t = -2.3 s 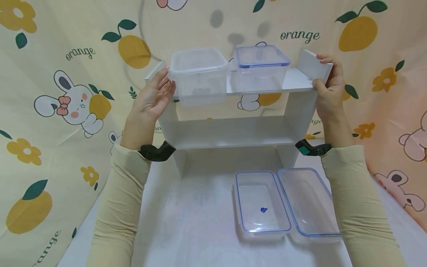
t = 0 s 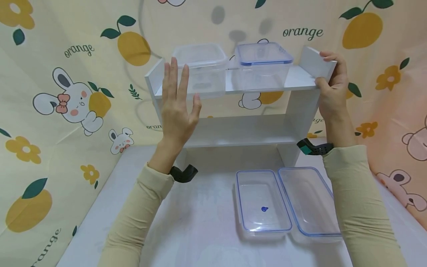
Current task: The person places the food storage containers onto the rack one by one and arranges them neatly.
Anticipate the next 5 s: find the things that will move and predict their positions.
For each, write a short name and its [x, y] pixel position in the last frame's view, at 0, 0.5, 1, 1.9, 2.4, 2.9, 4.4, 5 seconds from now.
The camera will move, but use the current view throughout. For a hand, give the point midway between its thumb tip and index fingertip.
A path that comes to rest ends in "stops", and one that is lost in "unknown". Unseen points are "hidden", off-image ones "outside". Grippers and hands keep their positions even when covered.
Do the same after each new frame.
left hand: [194, 80] [192, 78] [193, 77] [196, 93] [204, 111] [212, 129] [237, 177] [237, 189]

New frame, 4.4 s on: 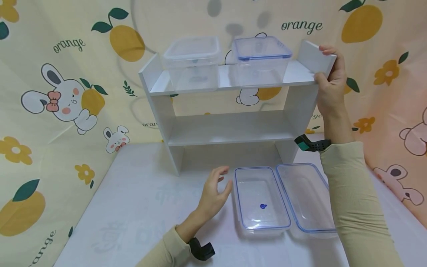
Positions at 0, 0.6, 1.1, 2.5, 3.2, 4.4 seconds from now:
left hand: [235, 175] [235, 187] [242, 198] [245, 203] [244, 202] [243, 195]

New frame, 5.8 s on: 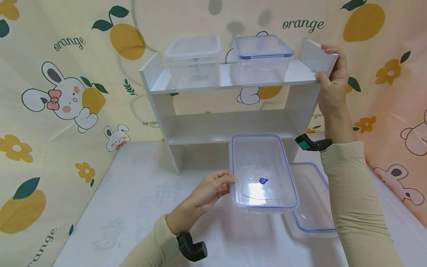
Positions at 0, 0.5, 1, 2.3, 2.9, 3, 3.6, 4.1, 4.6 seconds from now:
clear rectangular container with blue rim and blue valve: [263, 173] [258, 162] [256, 152] [253, 145] [251, 142] [251, 142] [250, 139] [253, 136] [254, 132]
left hand: [241, 179] [237, 168] [234, 159] [233, 150] [230, 146] [230, 145] [229, 140] [231, 142] [232, 140]

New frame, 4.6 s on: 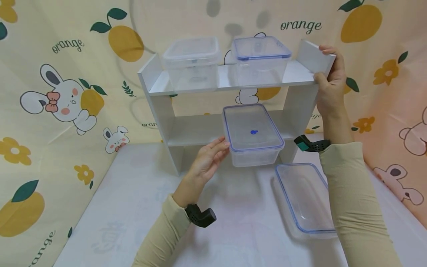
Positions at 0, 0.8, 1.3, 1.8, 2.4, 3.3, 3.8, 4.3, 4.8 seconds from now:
clear rectangular container with blue rim and blue valve: [253, 133] [254, 129] [255, 127] [255, 126] [260, 122] [265, 117] stops
left hand: [231, 141] [232, 139] [238, 138] [240, 137] [245, 133] [248, 128] [247, 141] [255, 155] [270, 175]

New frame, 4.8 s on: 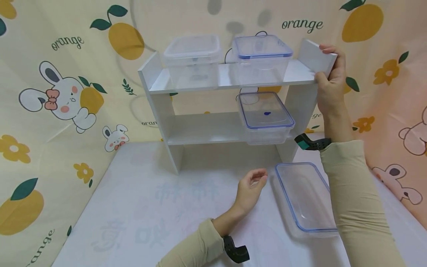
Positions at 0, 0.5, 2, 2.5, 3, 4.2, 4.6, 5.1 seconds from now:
clear rectangular container with plain blue-rimmed lid: [307, 198] [307, 198] [306, 198] [300, 199] [289, 198] [268, 198] [263, 198] [255, 198]
left hand: [271, 174] [283, 193] [289, 202] [281, 202] [272, 201] [253, 201] [247, 201] [240, 201]

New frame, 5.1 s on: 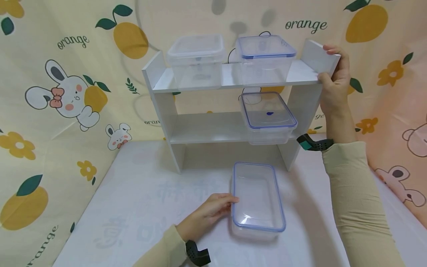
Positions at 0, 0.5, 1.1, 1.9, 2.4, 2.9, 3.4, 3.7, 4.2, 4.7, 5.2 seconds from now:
clear rectangular container with plain blue-rimmed lid: [258, 198] [249, 191] [240, 188] [230, 180] [225, 177] [220, 170] [218, 164] [217, 161] [213, 154] [213, 151] [211, 147]
left hand: [242, 201] [231, 196] [222, 191] [213, 185] [208, 182] [199, 177] [197, 169] [196, 166] [193, 161] [192, 157] [191, 152]

